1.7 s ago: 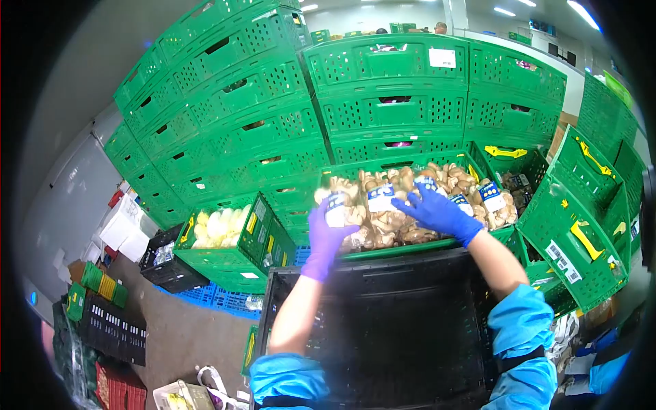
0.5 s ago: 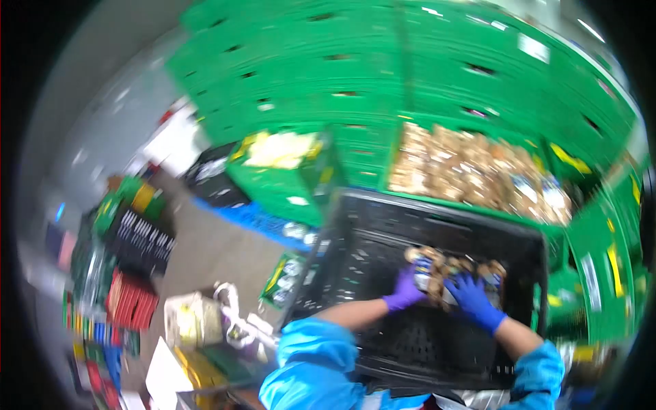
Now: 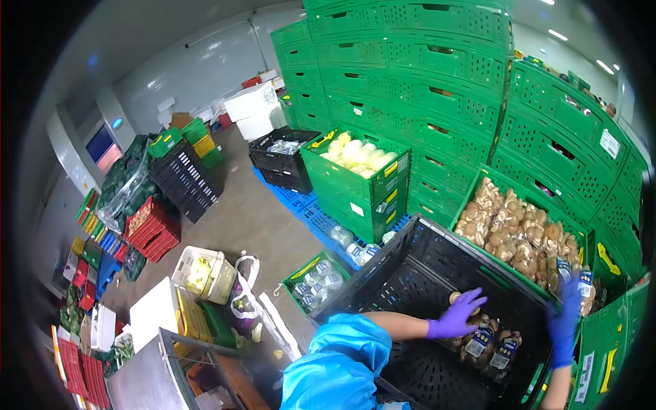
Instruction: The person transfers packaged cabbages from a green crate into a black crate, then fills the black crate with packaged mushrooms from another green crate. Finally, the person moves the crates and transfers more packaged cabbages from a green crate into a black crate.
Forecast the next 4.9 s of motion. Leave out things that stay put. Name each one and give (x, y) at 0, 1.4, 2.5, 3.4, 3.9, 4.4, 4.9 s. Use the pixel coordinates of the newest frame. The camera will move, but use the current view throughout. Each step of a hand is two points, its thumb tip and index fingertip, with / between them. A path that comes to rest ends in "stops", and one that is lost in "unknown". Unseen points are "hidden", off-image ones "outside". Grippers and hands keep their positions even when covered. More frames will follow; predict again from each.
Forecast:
black plastic crate with green latches: (436, 318) (436, 318) (436, 318) (457, 336) (452, 334) (380, 340) (385, 330)
pack of brown mushrooms: (458, 318) (386, 316) stops
pack of brown mushrooms: (560, 275) (517, 275) (455, 372) (372, 380) stops
pack of brown mushrooms: (584, 291) (584, 291) (547, 344) (407, 402) stops
left hand: (474, 325)/(486, 297) (519, 267)/(529, 265) (458, 371)/(461, 374) (439, 353)/(441, 344) (355, 299)/(364, 290) (264, 287)/(278, 280) (266, 289)/(278, 282)
right hand: (550, 304)/(564, 275) (516, 317)/(524, 278) (556, 357)/(553, 346) (529, 383)/(564, 360) (533, 379)/(538, 371) (465, 406)/(482, 396) (461, 391)/(483, 377)

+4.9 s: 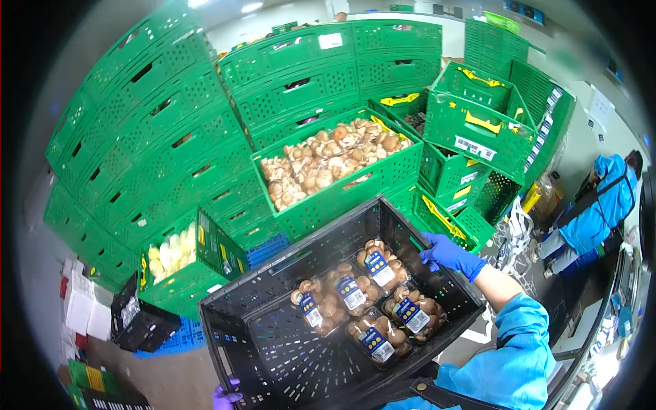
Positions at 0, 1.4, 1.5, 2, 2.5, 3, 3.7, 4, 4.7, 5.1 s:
black plastic crate with green latches: (333, 313) (337, 300) (336, 302) (334, 302) (329, 317) (354, 254) (314, 306) (262, 320) (270, 319) (261, 335)
left hand: (242, 397)/(240, 383) (241, 387)/(244, 378) (240, 388)/(243, 379) (241, 387)/(238, 378) (240, 389)/(237, 379) (287, 300)/(285, 289) (273, 357)/(274, 350) outside outside (246, 398)/(251, 392)
right hand: (421, 257)/(417, 236) (417, 259)/(407, 237) (416, 258)/(406, 239) (413, 255)/(404, 235) (414, 252)/(406, 238) (458, 179)/(451, 173) (319, 242)/(298, 214) (283, 289)/(259, 259) (299, 284)/(295, 263) (331, 316)/(332, 291)

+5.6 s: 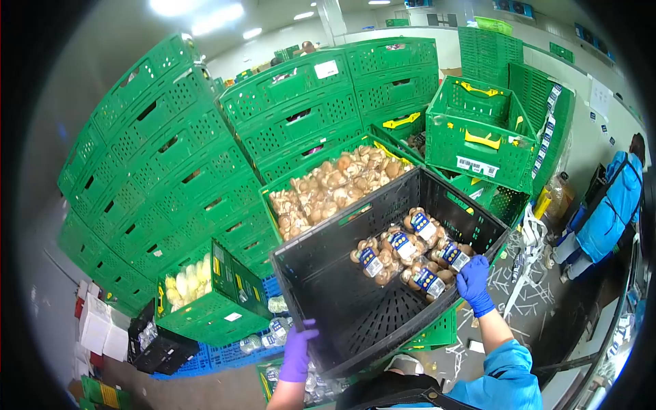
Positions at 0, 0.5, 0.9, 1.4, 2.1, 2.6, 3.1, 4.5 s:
black plastic crate with green latches: (384, 269) (385, 292) (374, 298) (335, 205) (323, 165) (323, 165) (325, 155) (325, 155)
left hand: (317, 332)/(314, 321) (280, 365)/(281, 350) (227, 372)/(230, 355) (200, 269)/(207, 259) (245, 183)/(248, 179) (261, 284)/(262, 284) outside outside
right hand: (456, 276)/(460, 270) (485, 302)/(491, 303) (458, 355)/(465, 339) (407, 167)/(416, 169) (357, 123)/(363, 125) (358, 122)/(359, 120) (301, 353)/(286, 340) outside

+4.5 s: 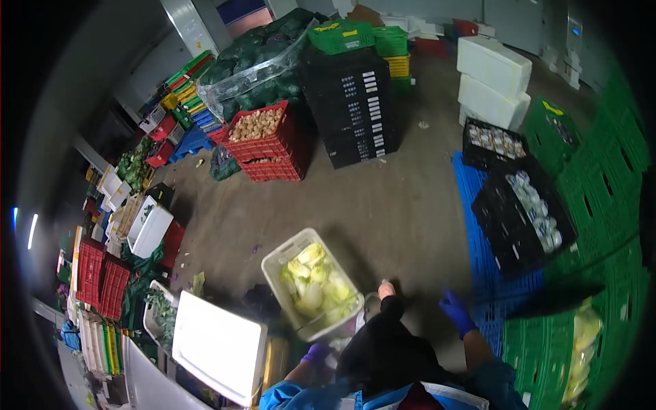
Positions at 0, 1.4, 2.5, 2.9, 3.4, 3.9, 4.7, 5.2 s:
black folding crate with red latches: (343, 64) (347, 66) (457, 85) (470, 148) (445, 202) (445, 214) (441, 210) (439, 209)
left hand: (333, 345)/(335, 343) (341, 67)/(339, 63) (434, 101)/(441, 95) (464, 146)/(466, 152) (435, 187)/(439, 189) (443, 179)/(446, 183) (445, 167)/(453, 165) (439, 178)/(449, 170)
right hand: (441, 302)/(445, 292) (415, 159)/(415, 160) (423, 73)/(441, 78) (456, 149)/(464, 152) (434, 221)/(436, 229) (431, 245)/(430, 249) (403, 241)/(401, 243) (404, 223)/(403, 235)

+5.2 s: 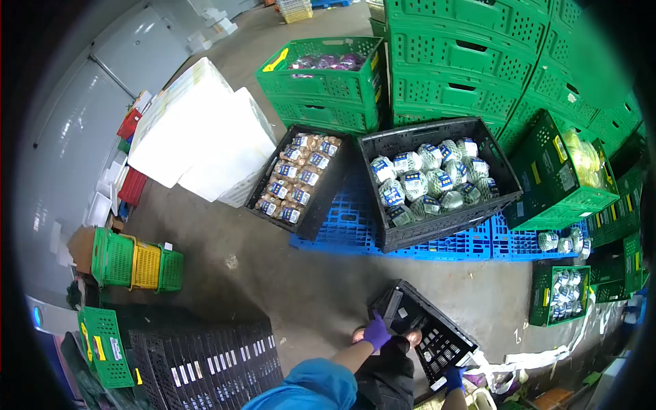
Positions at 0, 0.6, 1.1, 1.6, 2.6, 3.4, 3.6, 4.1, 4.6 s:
black folding crate with red latches: (425, 333) (431, 326) (409, 329) (413, 334) (429, 334) (490, 348) (545, 361) (561, 303) (568, 291)
left hand: (390, 334)/(372, 310) (379, 324)/(364, 304) (361, 315)/(346, 306) (347, 320)/(366, 324) (417, 355)/(422, 350) (447, 354)/(439, 342) (498, 354)/(488, 354) (594, 278)/(588, 279) (593, 236)/(587, 236)
right hand: (434, 376)/(442, 373) (444, 356)/(461, 339) (426, 317)/(426, 316) (425, 377)/(414, 373) (424, 377)/(412, 379) (483, 379)/(485, 366) outside (558, 365)/(554, 366) (555, 370)/(549, 374)

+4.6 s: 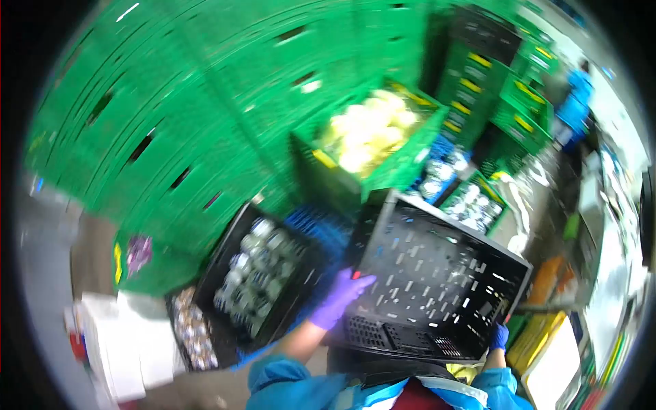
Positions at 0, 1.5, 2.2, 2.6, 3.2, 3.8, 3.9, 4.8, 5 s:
black folding crate with red latches: (430, 282) (419, 274) (404, 275) (403, 278) (403, 282) (405, 276) stops
net-wrapped cabbage: hidden (436, 227) (436, 227) (436, 227) (436, 227) (436, 227) (435, 225) (445, 219) (424, 249)
net-wrapped cabbage: hidden (447, 216) (447, 216) (447, 216) (447, 216) (447, 216) (445, 215) (463, 209) (438, 235)
left hand: (375, 277)/(369, 281) (374, 289)/(373, 291) (373, 303)/(372, 304) (377, 314)/(377, 314) (383, 297)/(377, 300) (453, 220)/(444, 214) (444, 223)/(439, 214) (452, 227)/(451, 216) (436, 251)/(429, 240)
right hand: (494, 322)/(493, 327) (484, 250)/(485, 254) (449, 247)/(457, 243) (447, 254)/(454, 246) (465, 233)/(467, 221) (445, 222)/(448, 203) (446, 222)/(447, 202) (465, 219)/(470, 201) (446, 240)/(444, 224)

